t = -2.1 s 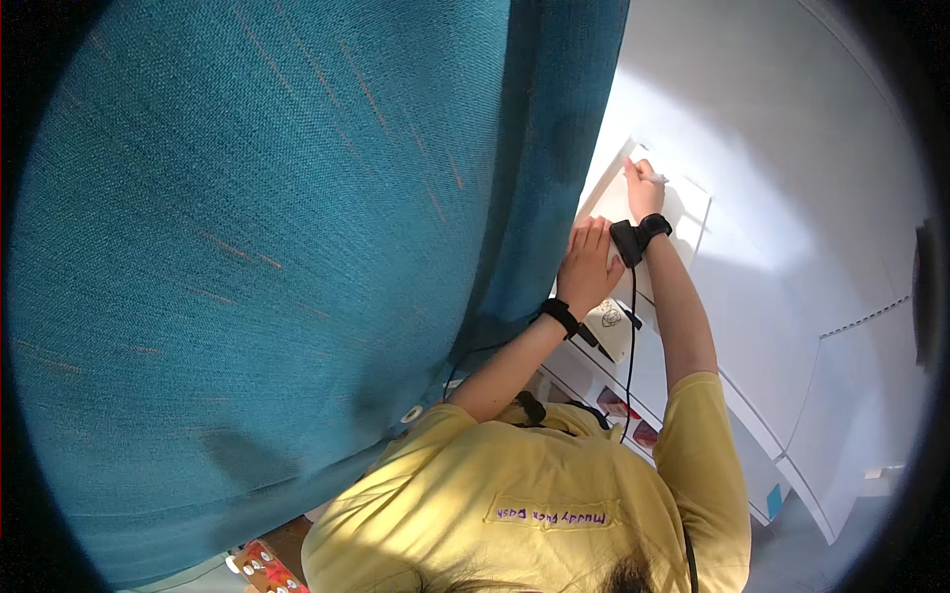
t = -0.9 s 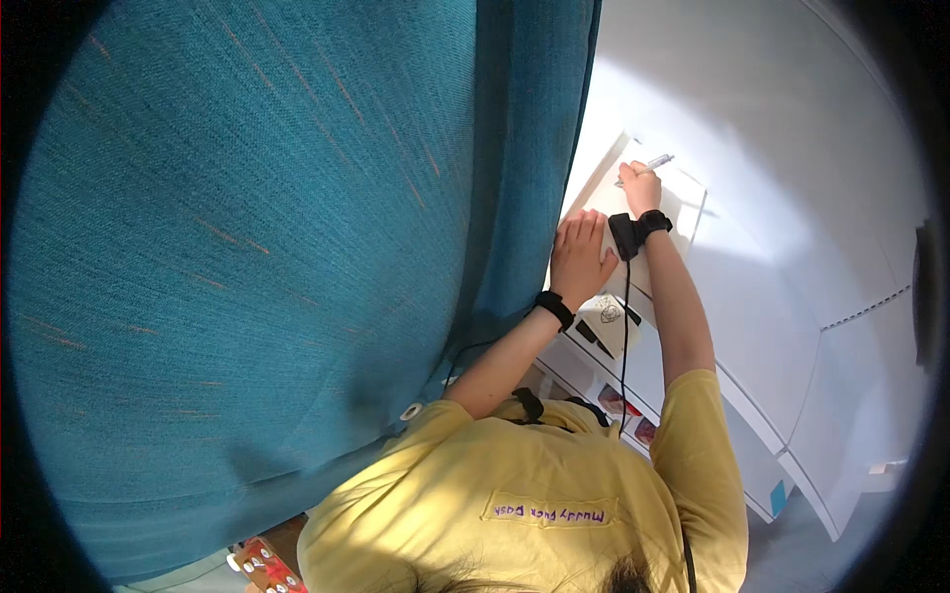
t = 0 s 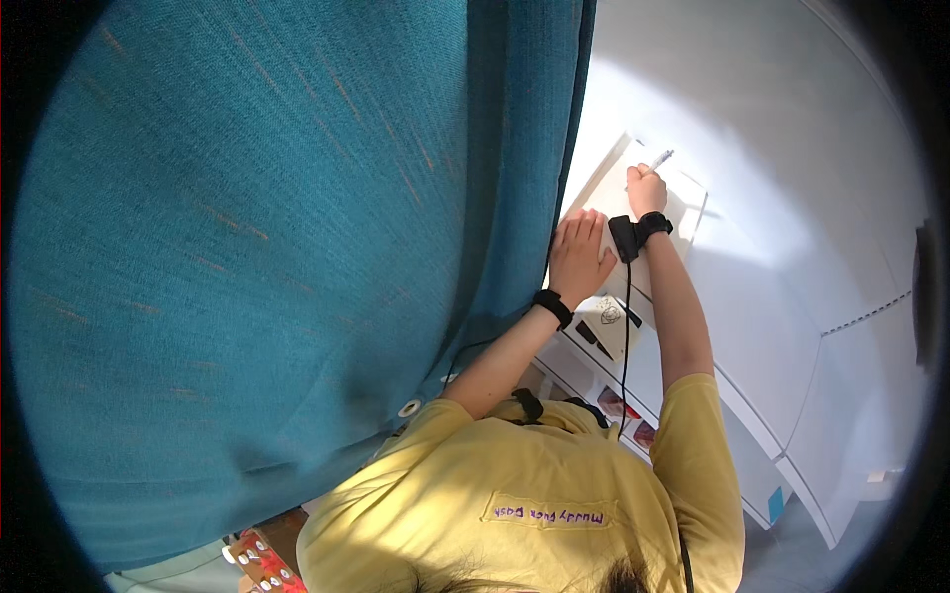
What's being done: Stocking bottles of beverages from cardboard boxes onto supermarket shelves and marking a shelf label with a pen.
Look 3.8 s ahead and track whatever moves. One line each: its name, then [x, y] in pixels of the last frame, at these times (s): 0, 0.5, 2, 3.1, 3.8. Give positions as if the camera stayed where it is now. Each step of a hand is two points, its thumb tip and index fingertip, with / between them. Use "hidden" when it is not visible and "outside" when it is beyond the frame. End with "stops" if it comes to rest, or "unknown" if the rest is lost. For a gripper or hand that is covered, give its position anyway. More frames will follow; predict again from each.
white pen: [653, 166] [656, 174] [667, 175] [688, 182] [686, 184]
right hand: [629, 165]/[632, 178] [637, 162]/[640, 176] [643, 170]/[644, 183] [667, 170]/[664, 187] [658, 174]/[661, 193]

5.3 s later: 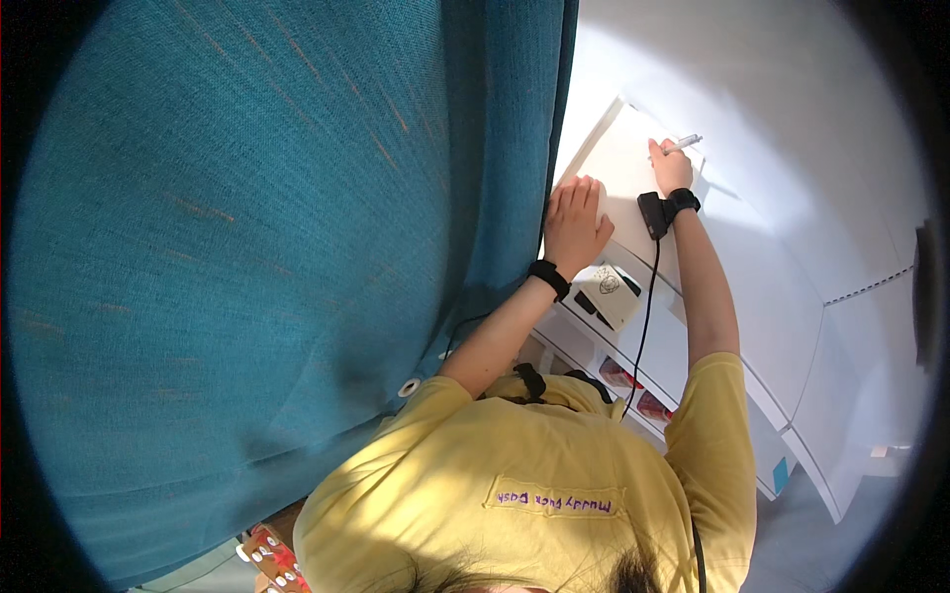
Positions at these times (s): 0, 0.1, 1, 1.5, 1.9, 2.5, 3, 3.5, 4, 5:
white pen: [678, 145] [676, 145] [687, 151] [690, 149] [688, 147] [694, 153] [694, 152] [696, 151] [697, 155] [643, 161]
right hand: [651, 141]/[656, 158] [649, 145]/[653, 160] [661, 144]/[664, 160] [665, 145]/[667, 157] [662, 151]/[663, 157] [671, 145]/[672, 160] [674, 146]/[675, 158] [670, 150]/[670, 159] [674, 151]/[675, 157] [679, 165]/[671, 143]

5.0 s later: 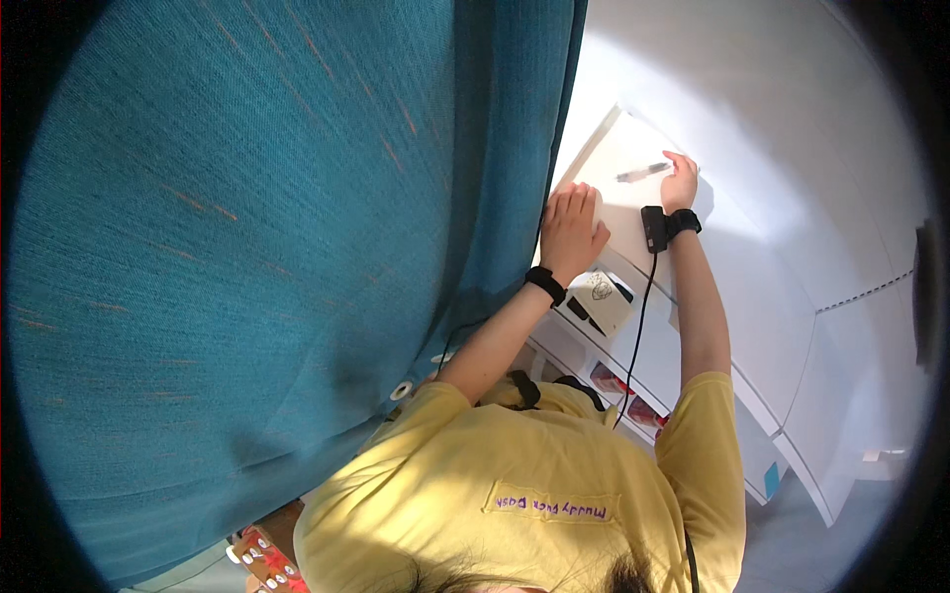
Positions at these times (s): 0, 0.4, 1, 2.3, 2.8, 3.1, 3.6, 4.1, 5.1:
right hand: [673, 173]/[666, 152] [671, 173]/[660, 157] [658, 212]/[653, 203] [509, 461]/[498, 454] [463, 571]/[455, 565] outside outside outside outside

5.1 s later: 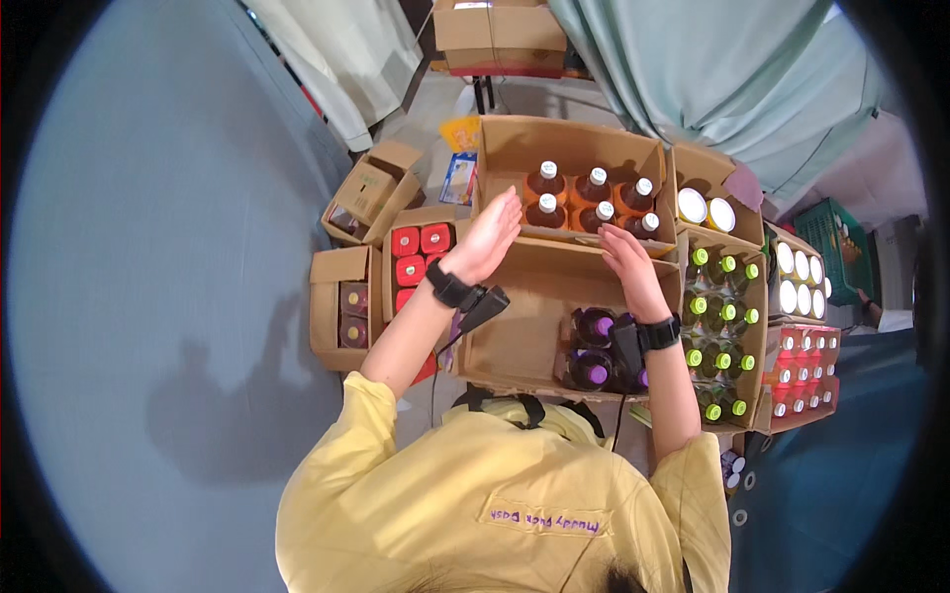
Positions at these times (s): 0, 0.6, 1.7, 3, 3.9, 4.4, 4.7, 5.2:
amber drink bottle with white cap: [546, 213] [548, 218] [608, 297] outside outside outside outside outside
left hand: [507, 194]/[516, 197] [541, 180]/[560, 192] [597, 329]/[603, 244] outside outside outside outside outside
right hand: [615, 243]/[605, 233] [541, 224]/[557, 213] [607, 303]/[640, 285] outside outside outside outside outside

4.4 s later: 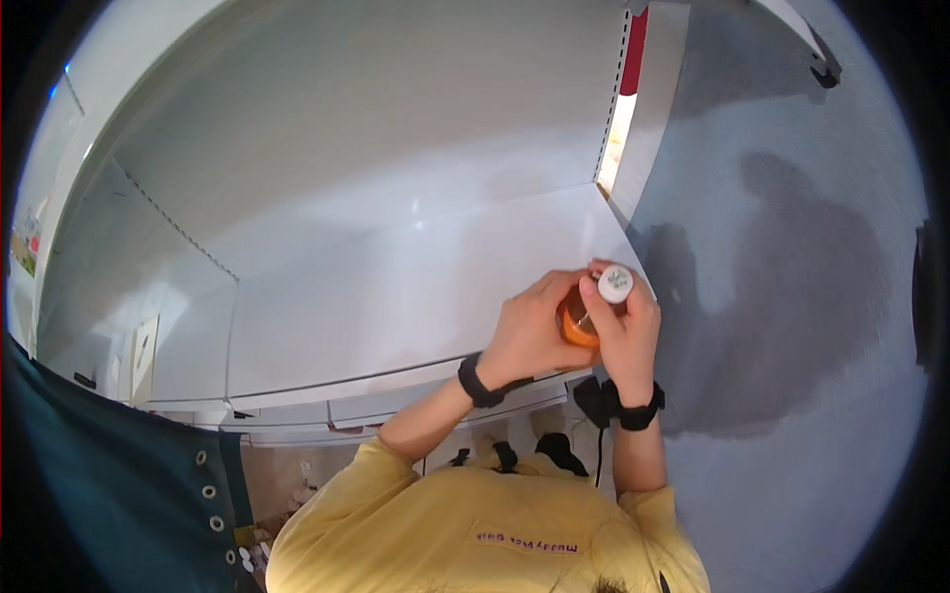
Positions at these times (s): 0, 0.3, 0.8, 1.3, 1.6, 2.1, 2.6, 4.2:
amber drink bottle with white cap: [594, 308] [606, 244] [601, 190] [584, 170] [576, 161] [576, 158] [581, 155] hidden
left hand: [594, 344]/[589, 276] [612, 283]/[592, 216] [610, 220]/[592, 164] [587, 192]/[574, 147] [576, 183]/[560, 145] [574, 176]/[557, 143] [586, 189]/[545, 159] outside
right hand: [587, 283]/[599, 272] [600, 220]/[607, 218] [592, 166]/[601, 163] [574, 146]/[582, 144] [567, 139]/[580, 136] [565, 137]/[590, 129] [599, 142]/[627, 134] outside

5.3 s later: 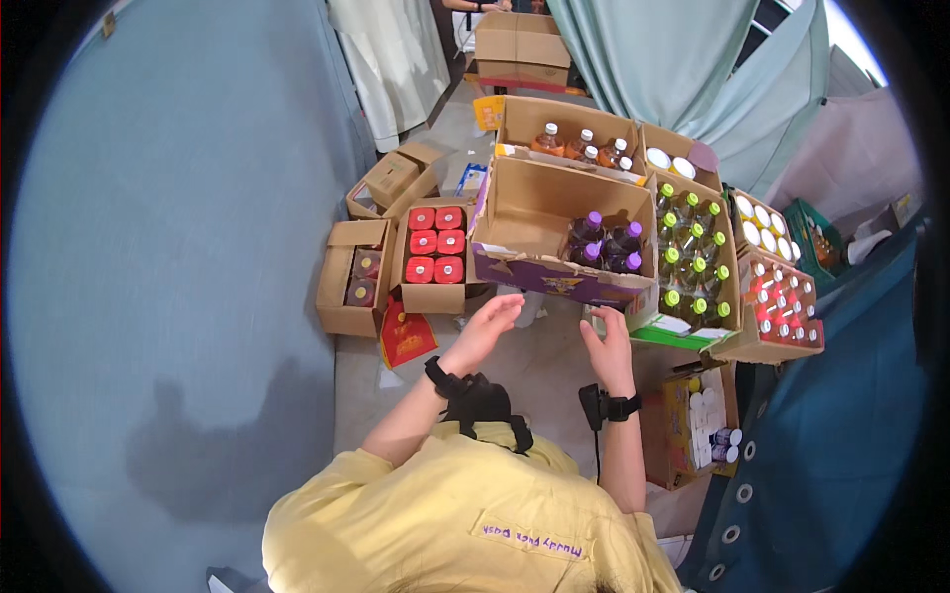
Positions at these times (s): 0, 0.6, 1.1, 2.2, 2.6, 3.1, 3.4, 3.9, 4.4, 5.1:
amber drink bottle with white cap: [546, 142] [546, 142] [544, 147] [549, 162] [544, 143] [562, 104] [589, 206] [530, 442] [418, 565] outside
left hand: [515, 307]/[523, 299] [519, 143]/[528, 155] [537, 121]/[544, 142] [537, 146]/[552, 154] [528, 128]/[536, 136] [554, 114]/[550, 81] [576, 244]/[606, 187] [491, 451]/[566, 438] [395, 546]/[445, 583] outside
right hand: [585, 326]/[597, 313] [582, 203]/[596, 192] [552, 149]/[568, 142] [545, 151]/[557, 151] [542, 130]/[553, 129] [565, 91]/[586, 79] [590, 189]/[617, 177] [533, 445]/[567, 458] [417, 584]/outside outside

